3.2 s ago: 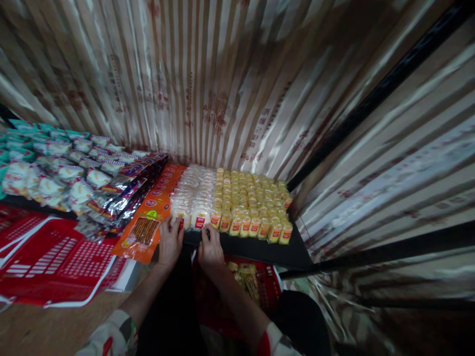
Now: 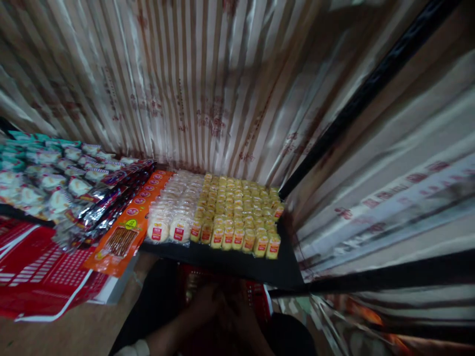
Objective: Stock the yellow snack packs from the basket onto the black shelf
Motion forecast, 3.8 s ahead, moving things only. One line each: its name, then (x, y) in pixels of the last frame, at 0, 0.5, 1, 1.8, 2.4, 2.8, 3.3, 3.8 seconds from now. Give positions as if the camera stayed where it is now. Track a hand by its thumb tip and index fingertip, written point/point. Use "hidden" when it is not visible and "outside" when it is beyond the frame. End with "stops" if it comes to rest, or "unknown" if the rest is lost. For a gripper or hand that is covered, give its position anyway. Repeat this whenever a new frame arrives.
yellow snack pack with red label: hidden (242, 285) (258, 268) (290, 243) (289, 221) (282, 218) (278, 215) (280, 214)
left hand: (218, 297)/(222, 294) (240, 274)/(242, 270) (258, 268)/(253, 256) (289, 247)/(289, 236) (288, 222)/(290, 215) (284, 230)/(285, 230) (283, 231)/(285, 228) (286, 234)/(293, 230)
right hand: (224, 304)/(220, 302) (249, 296)/(243, 279) (276, 274)/(278, 262) (294, 248)/(291, 234) (292, 226)/(293, 220) (286, 221)/(283, 216) (280, 218)/(277, 211) unknown

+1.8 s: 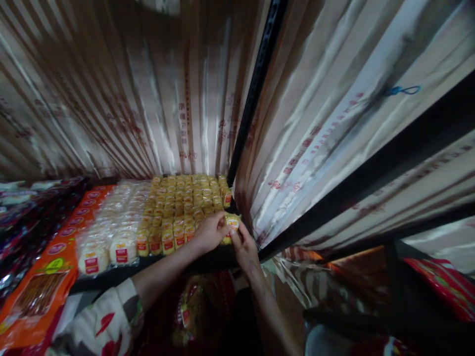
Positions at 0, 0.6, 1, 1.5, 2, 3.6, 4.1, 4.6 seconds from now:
yellow snack pack with red label: (232, 223) (234, 202) (230, 201) (226, 199) stops
left hand: (229, 228)/(230, 217) (230, 204)/(232, 197) (228, 212)/(231, 212) (228, 213)/(231, 209) (230, 215)/(236, 210) unknown
right hand: (231, 228)/(232, 215) (235, 206)/(238, 200) (233, 203)/(232, 199) (227, 202)/(226, 196) unknown

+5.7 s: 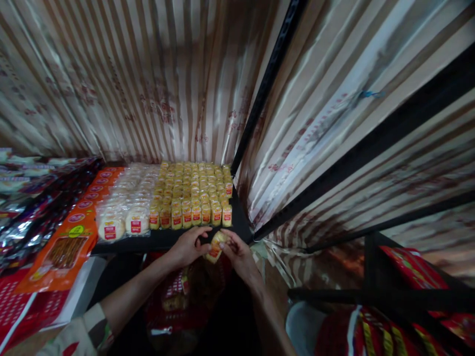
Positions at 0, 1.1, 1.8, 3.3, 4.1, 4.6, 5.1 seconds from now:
yellow snack pack with red label: (216, 248) (236, 191) hidden (230, 191) stops
left hand: (211, 248)/(212, 233) (234, 191)/(237, 189) (230, 186)/(233, 188) unknown
right hand: (221, 244)/(221, 233) (238, 198)/(241, 189) (234, 201)/(231, 198) unknown

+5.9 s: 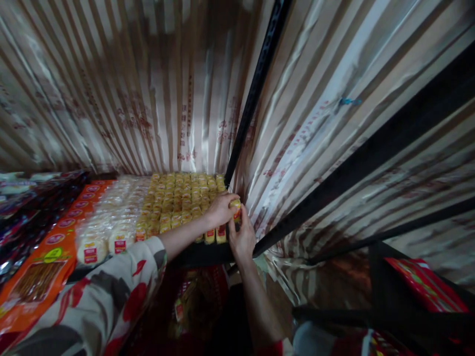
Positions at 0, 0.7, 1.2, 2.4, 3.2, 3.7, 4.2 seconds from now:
yellow snack pack with red label: (235, 209) (228, 210) hidden (224, 210) stops
left hand: (235, 207)/(240, 198) (225, 206)/(227, 206) (227, 206)/(230, 205) unknown
right hand: (233, 218)/(241, 205) (230, 219)/(230, 211) (229, 218)/(226, 213) unknown

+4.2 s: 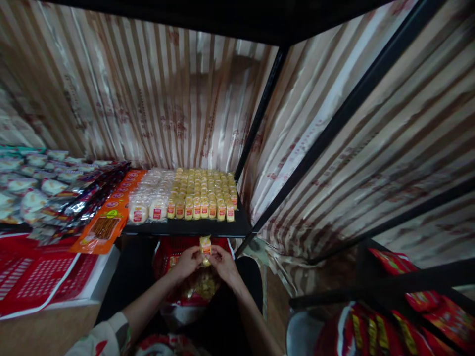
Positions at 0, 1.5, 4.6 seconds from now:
yellow snack pack with red label: (206, 249) (237, 207) (236, 207)
left hand: (205, 255)/(207, 255) (240, 218)/(244, 214) (184, 253)/(182, 256)
right hand: (206, 255)/(205, 250) (239, 215)/(239, 210) (190, 256)/(184, 251)

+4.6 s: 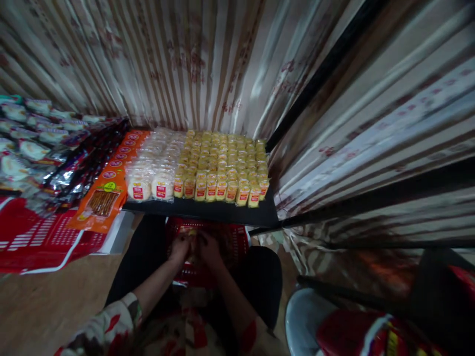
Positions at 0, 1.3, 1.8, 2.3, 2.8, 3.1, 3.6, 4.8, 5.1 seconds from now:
yellow snack pack with red label: (193, 243) (249, 212) (270, 184) (267, 150) (269, 151) (266, 151) (263, 153) (264, 158) (266, 158)
left hand: (193, 235)/(192, 237) (253, 219)/(255, 208) (275, 186)/(279, 172) (274, 149)/(274, 140) (275, 146)/(276, 138) (273, 146)/(273, 140) (268, 150)/(271, 143) (266, 152)/(266, 154) (269, 154)/(267, 152)
right hand: (200, 239)/(194, 232) (263, 224)/(270, 210) (277, 209)/(285, 197) (277, 175)/(275, 171) (264, 169)/(267, 162) (279, 162)/(270, 160) (267, 159)/(262, 156) unknown

